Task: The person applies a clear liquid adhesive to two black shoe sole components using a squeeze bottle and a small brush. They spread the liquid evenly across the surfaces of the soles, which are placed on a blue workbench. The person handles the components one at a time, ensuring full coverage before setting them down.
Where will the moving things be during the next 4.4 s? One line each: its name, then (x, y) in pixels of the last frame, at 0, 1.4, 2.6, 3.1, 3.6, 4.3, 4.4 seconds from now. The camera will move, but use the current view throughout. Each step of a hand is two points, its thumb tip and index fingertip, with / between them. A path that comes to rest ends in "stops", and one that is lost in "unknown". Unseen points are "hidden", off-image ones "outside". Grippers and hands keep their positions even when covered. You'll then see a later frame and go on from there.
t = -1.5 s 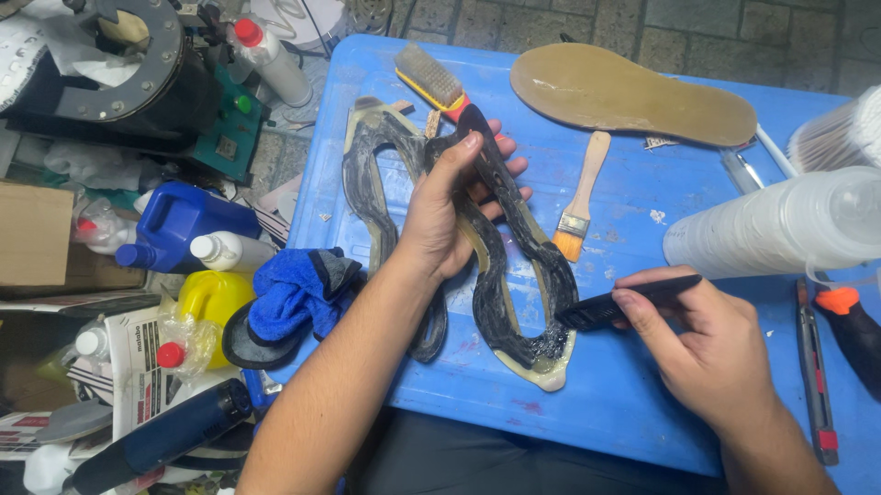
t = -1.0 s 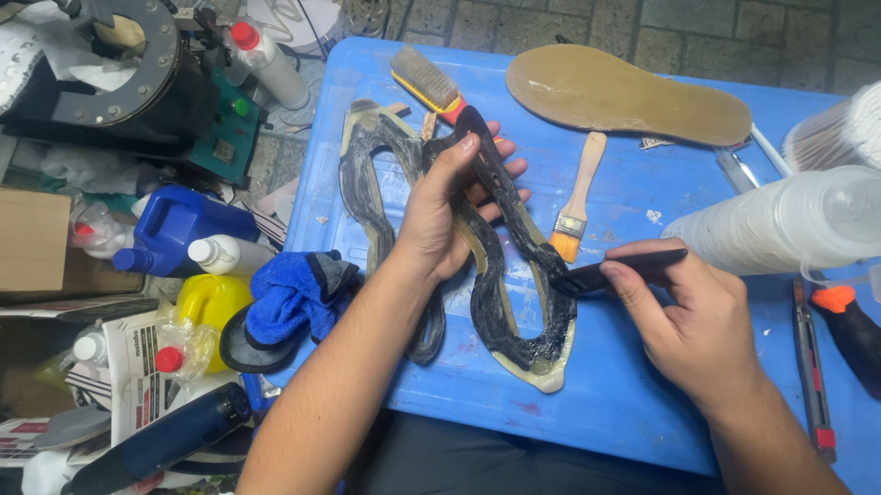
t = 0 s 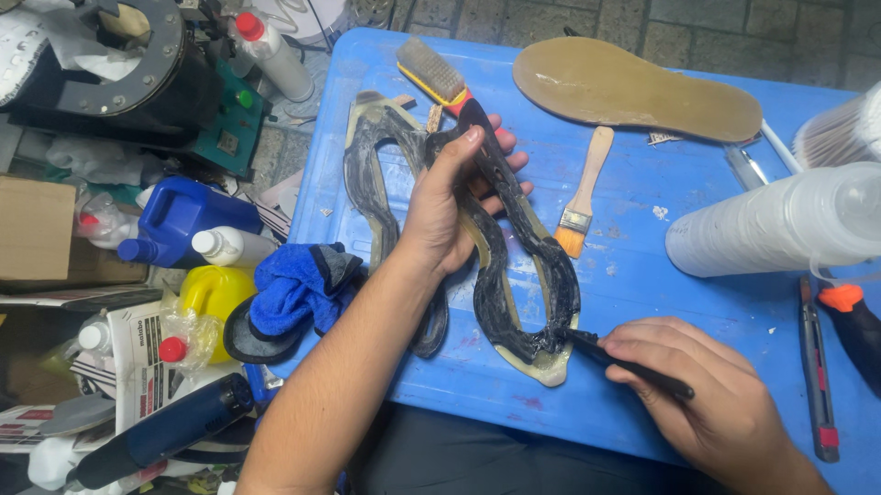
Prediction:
black cut-out shoe sole: (511, 250) (513, 251) (516, 256) (517, 257) (517, 256) (520, 263) (520, 269)
small black brush: (628, 364) (606, 382) (599, 295) (593, 282) (593, 293) (593, 306) (597, 314)
left hand: (470, 132)/(498, 122) (473, 135)/(499, 123) (485, 138)/(519, 130) stops
right hand: (609, 378)/(619, 347) (607, 397)/(605, 371) (622, 302)/(630, 275) (612, 280)/(615, 264) (610, 290)/(615, 275) (608, 302)/(610, 287) (609, 306)/(612, 291)

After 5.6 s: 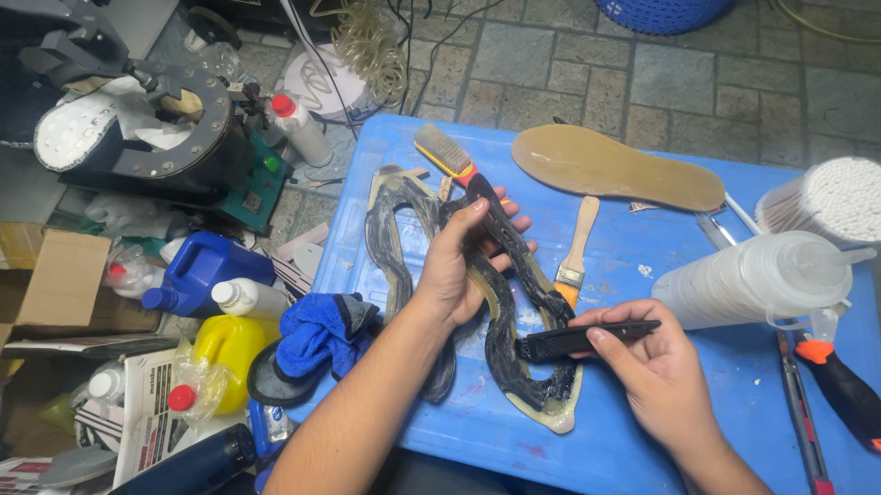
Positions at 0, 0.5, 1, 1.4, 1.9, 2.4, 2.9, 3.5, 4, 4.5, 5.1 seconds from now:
black cut-out shoe sole: (518, 305) (516, 298) (487, 328) (508, 372) (529, 385) (570, 411) (573, 387) (566, 392) stops
small black brush: (588, 338) (633, 337) (667, 367) (659, 359) (668, 347) (674, 362) (687, 374) (657, 320) (596, 305) (588, 312) (593, 316)
translucent squeeze bottle: (752, 282) (752, 282) (752, 282) (752, 282) (752, 282) (752, 282) (752, 282) (752, 282) (770, 288) (878, 284) (864, 265)
left hand: (478, 202)/(501, 195) (468, 202)/(489, 193) (425, 301)/(385, 254) (415, 394)/(402, 350) (464, 414)/(465, 367) (552, 409)/(511, 323) (550, 366)/(531, 290) (659, 320)/(647, 320) (591, 310)/(578, 321) (585, 321)/(579, 319) (587, 326)/(580, 326)
right hand: (604, 337)/(609, 318) (649, 337)/(661, 321) (706, 370)/(700, 359) (686, 346)/(680, 345) (727, 349)/(693, 331) (741, 369)/(695, 348) (762, 387)/(724, 365) (707, 387)/(665, 354) (800, 310)/(679, 276) outside (850, 298)/(873, 261)

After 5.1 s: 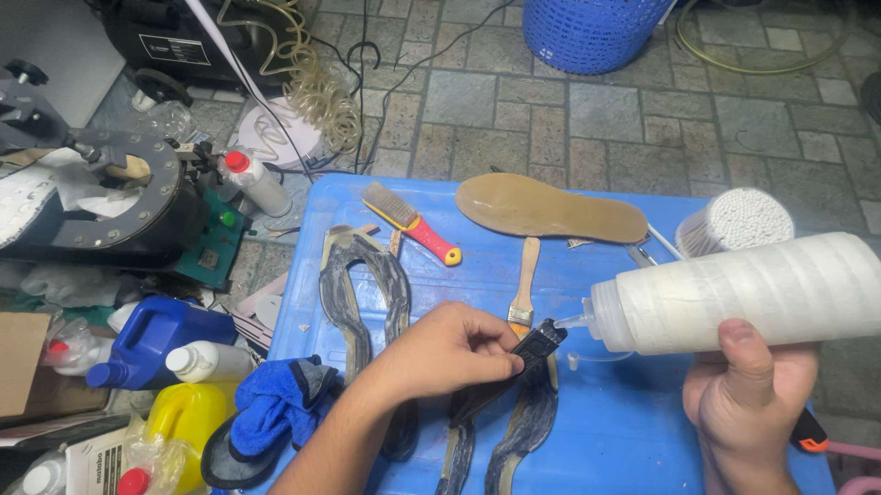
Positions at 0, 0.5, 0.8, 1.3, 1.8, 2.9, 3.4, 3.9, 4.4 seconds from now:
small black brush: (523, 357) (524, 355) (525, 349) (511, 328) (534, 337) (620, 371) (597, 401) (572, 404) (562, 413)
translucent squeeze bottle: (736, 296) (740, 294) (754, 304) (677, 319) (685, 314) stops
left hand: (517, 369)/(513, 368) (516, 369)/(514, 368) (518, 360)/(516, 360) (507, 334)/(509, 328) (529, 341)/(529, 337) (492, 365)/(476, 338) (506, 347)/(503, 345) (502, 333)/(499, 336) (503, 333)/(500, 336)
right hand: (729, 326)/(744, 291) (733, 325)/(745, 292) (765, 332)/(764, 289) (710, 319)/(642, 306) (702, 351)/(630, 342) (656, 398)/(639, 375) (616, 412)/(617, 393) (584, 409)/(585, 394) (574, 420)/(575, 405)

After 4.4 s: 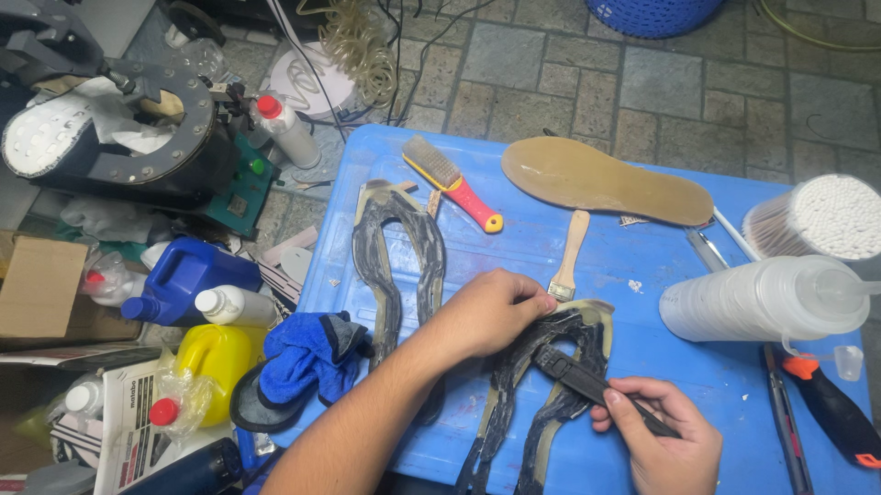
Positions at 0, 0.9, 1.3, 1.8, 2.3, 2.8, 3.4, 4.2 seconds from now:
small black brush: (602, 391) (586, 404) (594, 397) (586, 396) (621, 401) (642, 398) (653, 392) (683, 392)
left hand: (553, 303)/(546, 307) (553, 304)/(547, 304) (554, 302)/(547, 307) (561, 289)/(546, 309) (535, 272)/(520, 269) (457, 449)/(442, 417) (570, 446)/(509, 345) (561, 447)/(476, 331)
right hand: (615, 399)/(617, 383) (599, 408)/(599, 394) (601, 405)/(601, 392) (592, 408)/(590, 395) (649, 420)/(653, 407) (674, 423)/(675, 405) (663, 425)/(680, 402) (677, 425)/(667, 404)

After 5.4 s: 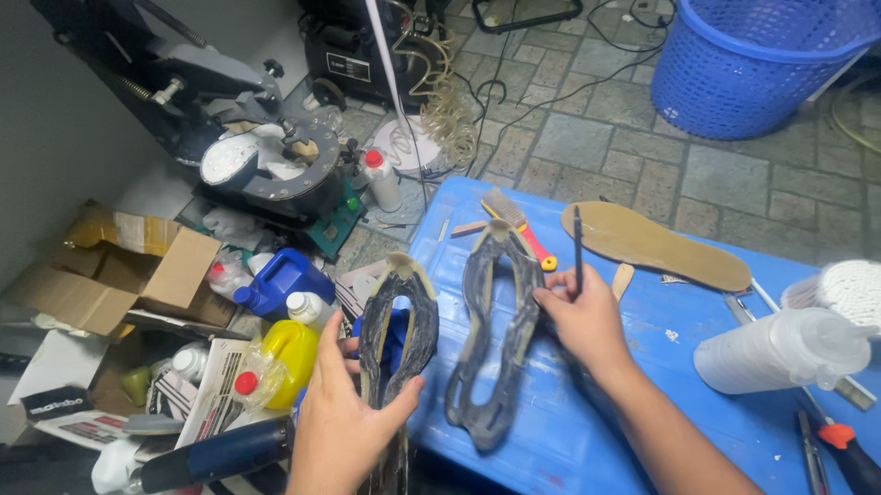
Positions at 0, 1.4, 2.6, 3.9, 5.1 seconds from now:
black cut-out shoe sole: (392, 371) (492, 291) (486, 305) stops
black cut-out shoe sole: (496, 333) (593, 379) (604, 385) stops
small black brush: (578, 250) (680, 348) (608, 378) (498, 413) (533, 420)
blue microfiber cloth: (385, 337) (385, 337) (390, 356) (472, 424) (493, 429)
left hand: (420, 384)/(334, 304) (523, 297)/(479, 244) (388, 306)/(379, 302) (484, 435)/(468, 409) (488, 442)/(481, 432)
right hand: (538, 292)/(555, 286) (635, 369)/(640, 356) (604, 399)/(608, 373) (509, 426)/(507, 405) (552, 432)/(546, 408)

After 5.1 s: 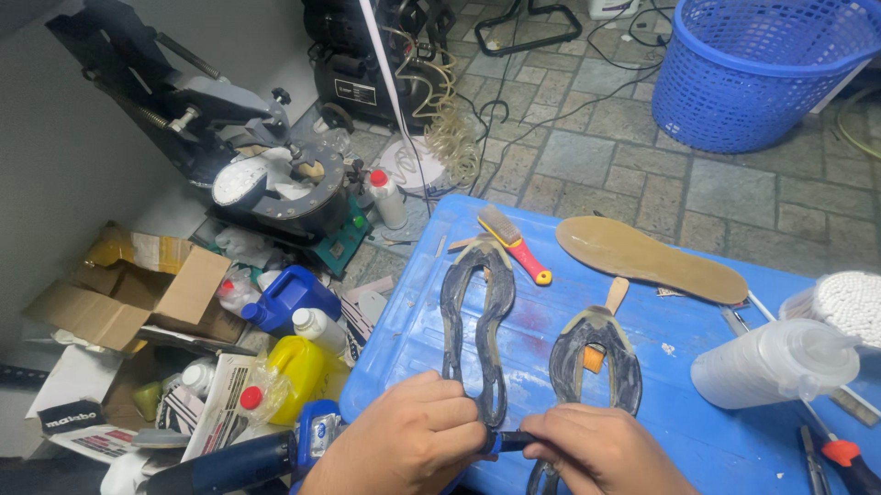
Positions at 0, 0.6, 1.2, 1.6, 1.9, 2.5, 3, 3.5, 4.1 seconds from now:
black cut-out shoe sole: (592, 396) (592, 396) (592, 396) (592, 396) (590, 404) (589, 422) (592, 418) stops
small black brush: (516, 441) (639, 410) (662, 416) (719, 456) (717, 453) (748, 477) stops
blue microfiber cloth: (475, 451) (393, 370) (413, 376) (402, 361) (402, 361) (402, 361) (387, 351) (395, 362) (401, 360)
left hand: (469, 464)/(461, 453) (415, 321)/(405, 302) (450, 312)/(431, 307) (515, 323)/(503, 310) (578, 341)/(569, 295) (519, 342)/(511, 301) (393, 331)/(387, 298) (405, 327)/(394, 308) (406, 302)/(402, 298)
right hand: (537, 454)/(530, 429) (639, 416)/(624, 399) (654, 422)/(656, 403) (726, 470)/(721, 441) (723, 467)/(714, 433) (627, 405)/(614, 382) (631, 402)/(621, 376) (628, 403)/(626, 371) (624, 404)/(631, 368)

